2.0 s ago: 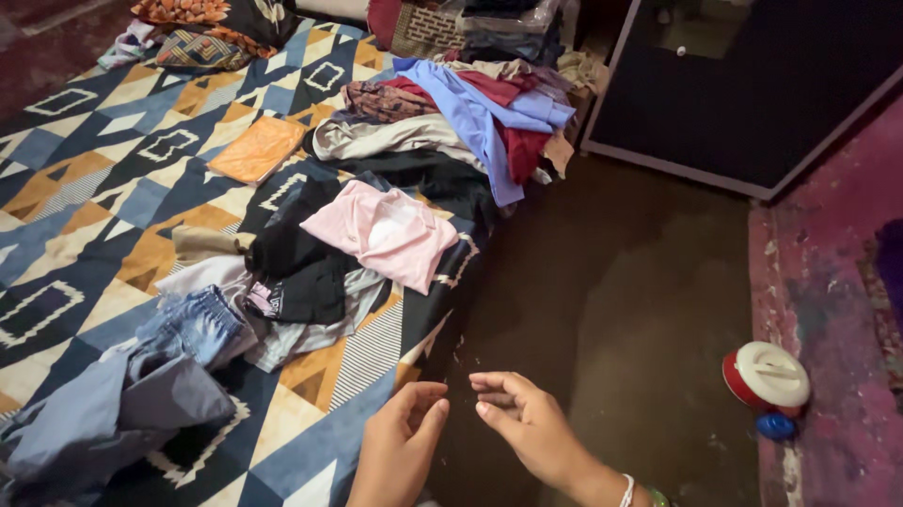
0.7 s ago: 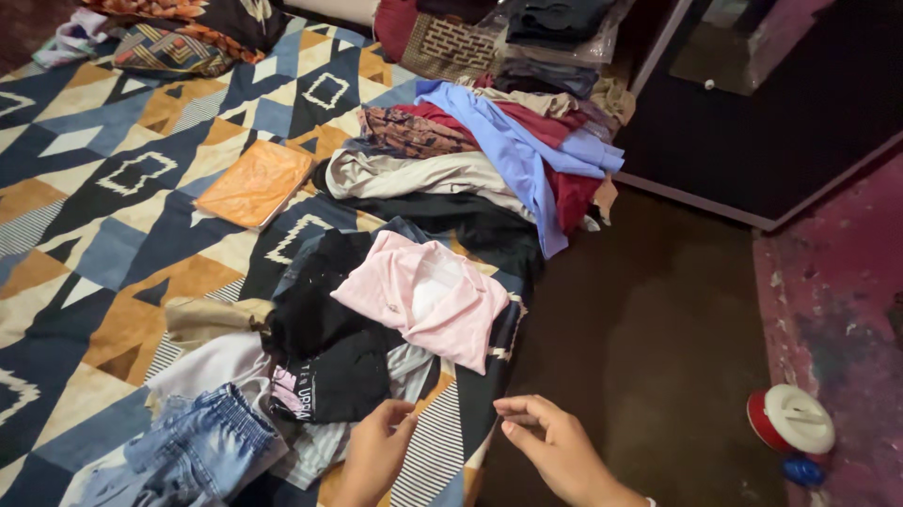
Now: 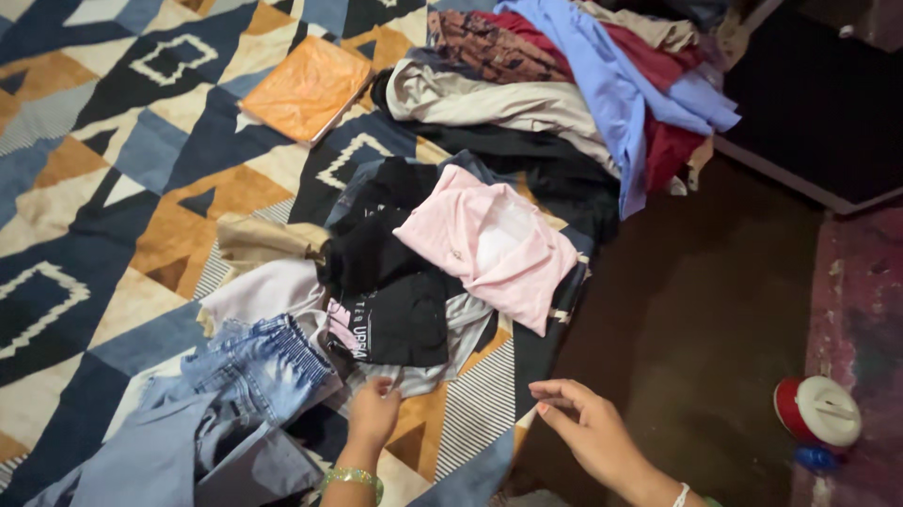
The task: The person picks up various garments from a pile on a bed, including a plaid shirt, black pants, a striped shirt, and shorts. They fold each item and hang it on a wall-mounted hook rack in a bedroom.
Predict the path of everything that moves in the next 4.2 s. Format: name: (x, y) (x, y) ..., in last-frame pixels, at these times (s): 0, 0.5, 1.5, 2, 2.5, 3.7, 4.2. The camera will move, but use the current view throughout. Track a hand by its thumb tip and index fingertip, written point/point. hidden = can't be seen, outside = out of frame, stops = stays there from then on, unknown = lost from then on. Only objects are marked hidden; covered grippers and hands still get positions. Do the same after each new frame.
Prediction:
grey and white striped T-shirt: (412, 375) (412, 375) (414, 375) (406, 364) (461, 409) outside outside
left hand: (395, 390)/(388, 381) (374, 404)/(346, 400) (413, 407)/(410, 397) (438, 395)/(442, 385) (558, 468)/(564, 459) (662, 417)/(656, 439) outside
right hand: (542, 409)/(531, 389) (522, 402)/(512, 384) (529, 414)/(522, 401) (522, 418)/(514, 402) (547, 406)/(540, 383) outside outside

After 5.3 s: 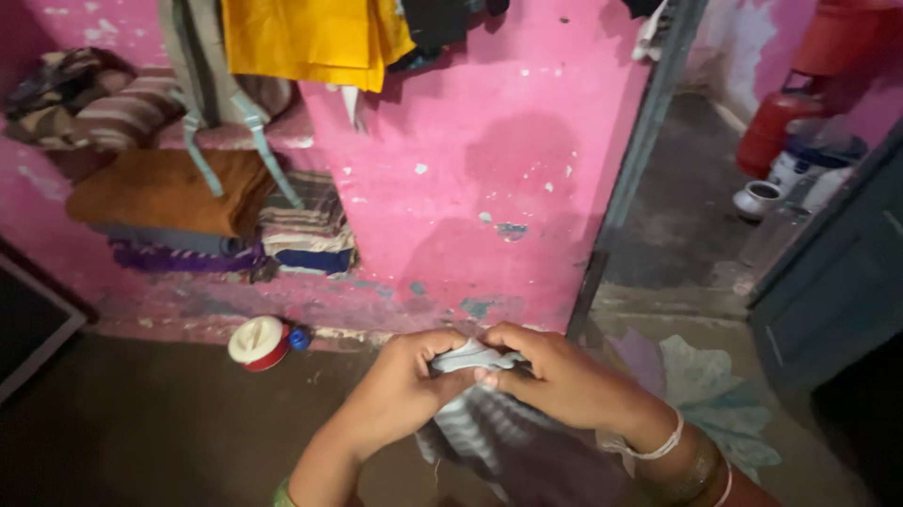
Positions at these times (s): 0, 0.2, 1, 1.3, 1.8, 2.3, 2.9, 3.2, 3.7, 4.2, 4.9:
grey and white striped T-shirt: (508, 430) (518, 390) (488, 177) (525, 91) outside outside outside outside outside outside outside
left hand: (478, 377)/(479, 367) (481, 336)/(477, 316) (488, 156)/(476, 152) (502, 52)/(492, 54) outside outside outside outside outside outside outside
right hand: (485, 380)/(483, 347) (526, 338)/(531, 322) (512, 153)/(531, 148) (545, 46)/(522, 30) outside outside outside outside outside outside outside

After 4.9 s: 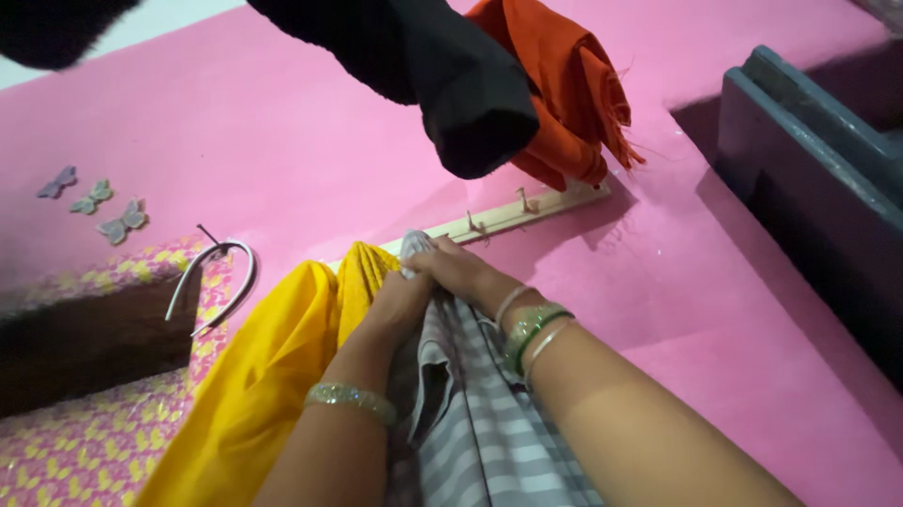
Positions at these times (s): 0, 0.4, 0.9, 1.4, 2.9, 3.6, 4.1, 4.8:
grey and white striped T-shirt: (466, 401) (445, 416) (355, 444) outside stops
left hand: (430, 272)/(429, 276) (448, 338)/(435, 313) outside/(318, 471) outside unknown
right hand: (408, 259)/(420, 252) (389, 305)/(426, 245) (330, 505)/(414, 363) outside unknown

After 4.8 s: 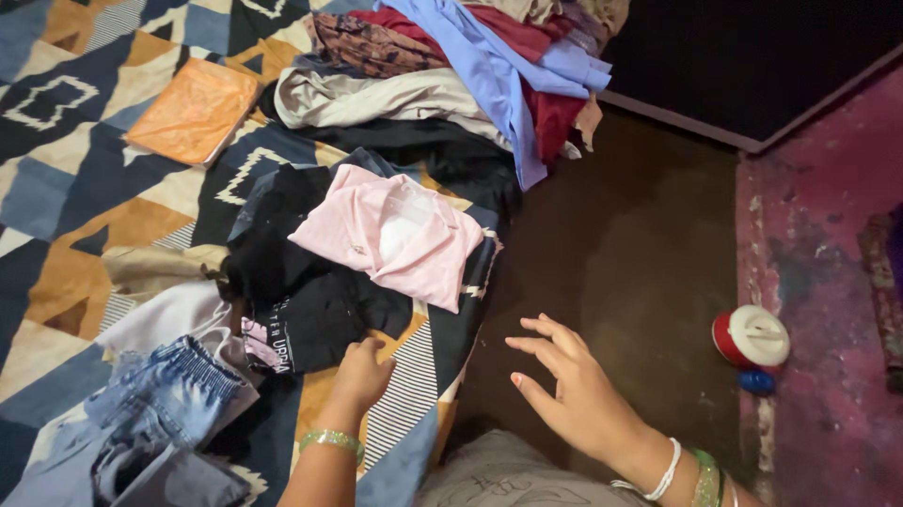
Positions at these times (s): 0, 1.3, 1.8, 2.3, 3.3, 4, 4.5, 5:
black T-shirt with pink print: (310, 324) (321, 320) (405, 349) (589, 472) hidden hidden hidden hidden
left hand: (391, 360)/(378, 343) (385, 337)/(369, 331) (516, 444)/(507, 433) outside unknown
right hand: (516, 380)/(509, 344) (487, 425)/(486, 399) (541, 447)/(509, 399) outside unknown

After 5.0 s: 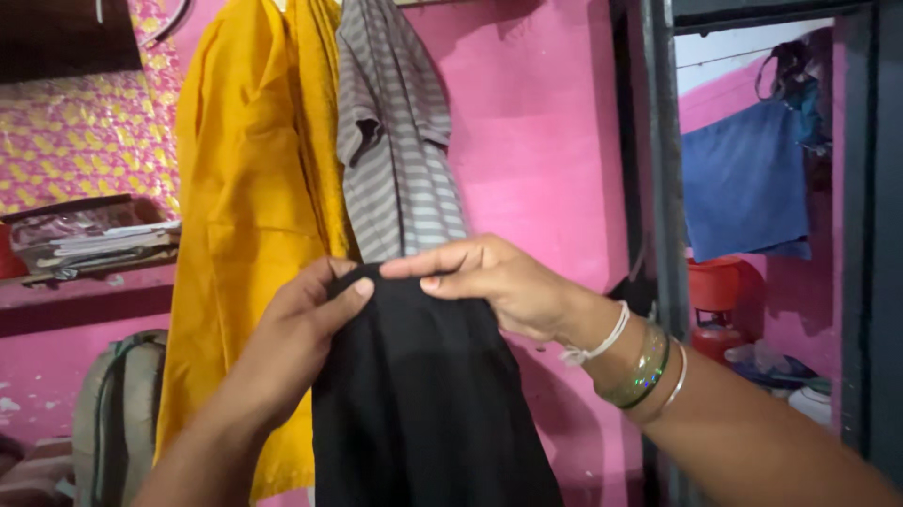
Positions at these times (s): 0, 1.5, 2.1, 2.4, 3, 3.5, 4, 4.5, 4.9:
black T-shirt with pink print: (423, 401) (437, 94) (435, 91) (426, 97) (416, 113) (409, 135) (416, 109) (408, 77) (390, 58)
left hand: (366, 284)/(373, 289) outside outside outside outside (364, 38)/(363, 37) (418, 19)/(409, 34) (409, 44)/(394, 51) (403, 110)/(376, 103)
right hand: (427, 286)/(388, 273) outside outside outside outside (408, 4)/(410, 9) (394, 27)/(413, 12) (374, 19)/(424, 7) (363, 89)/(427, 46)

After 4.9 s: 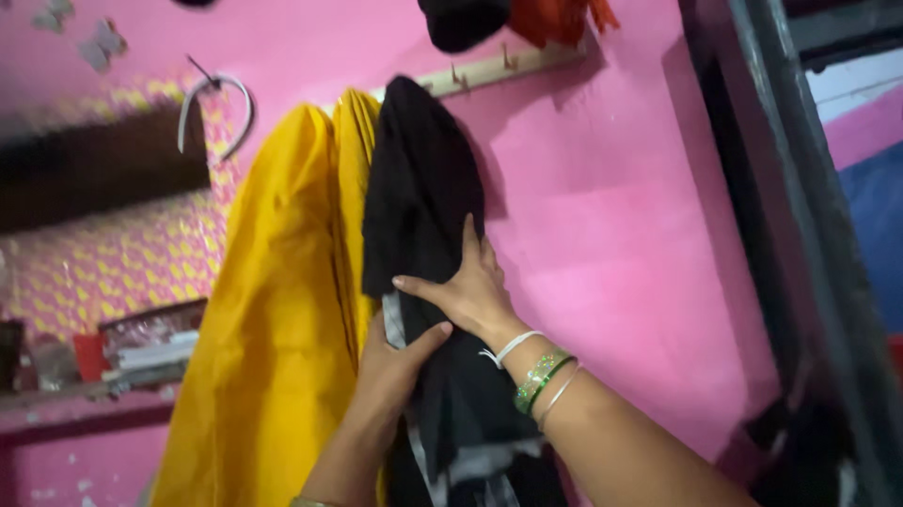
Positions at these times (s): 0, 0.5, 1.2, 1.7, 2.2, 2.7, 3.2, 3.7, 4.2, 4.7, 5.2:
left hand: (446, 326)/(417, 299) (443, 449)/(381, 389) outside outside unknown
right hand: (400, 288)/(478, 214) (397, 390)/(483, 316) outside outside unknown

